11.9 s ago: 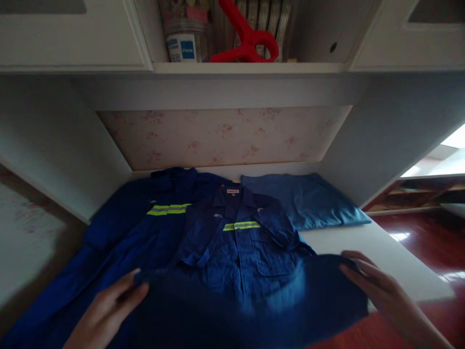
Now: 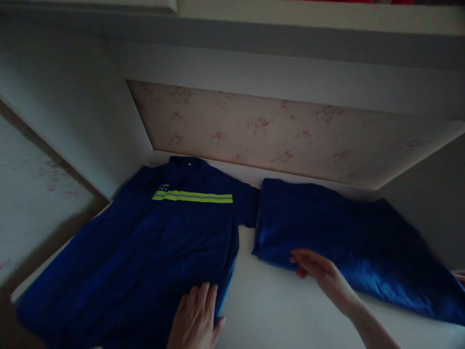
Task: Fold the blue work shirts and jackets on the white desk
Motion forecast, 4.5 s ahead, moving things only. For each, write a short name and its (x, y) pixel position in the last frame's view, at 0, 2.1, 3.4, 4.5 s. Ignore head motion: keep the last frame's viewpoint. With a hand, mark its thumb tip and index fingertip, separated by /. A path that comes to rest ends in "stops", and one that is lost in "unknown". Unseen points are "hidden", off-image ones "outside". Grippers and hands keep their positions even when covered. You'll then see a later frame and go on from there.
royal blue work shirt with wide reflective stripe: (153, 252) (192, 287) (207, 245) (199, 267)
right hand: (302, 255)/(293, 253) (299, 249)/(312, 238) (283, 207)/(286, 200) (273, 209)/(274, 200)

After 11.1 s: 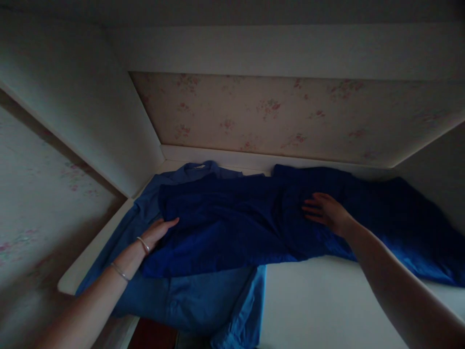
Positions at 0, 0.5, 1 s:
royal blue work shirt with wide reflective stripe: (232, 226) (248, 227) (341, 211)
left hand: (183, 217)/(181, 220) (192, 203)/(184, 204) (276, 182)/(271, 181)
right hand: (310, 197)/(307, 195) (313, 194)/(317, 173) (445, 200)/(440, 195)

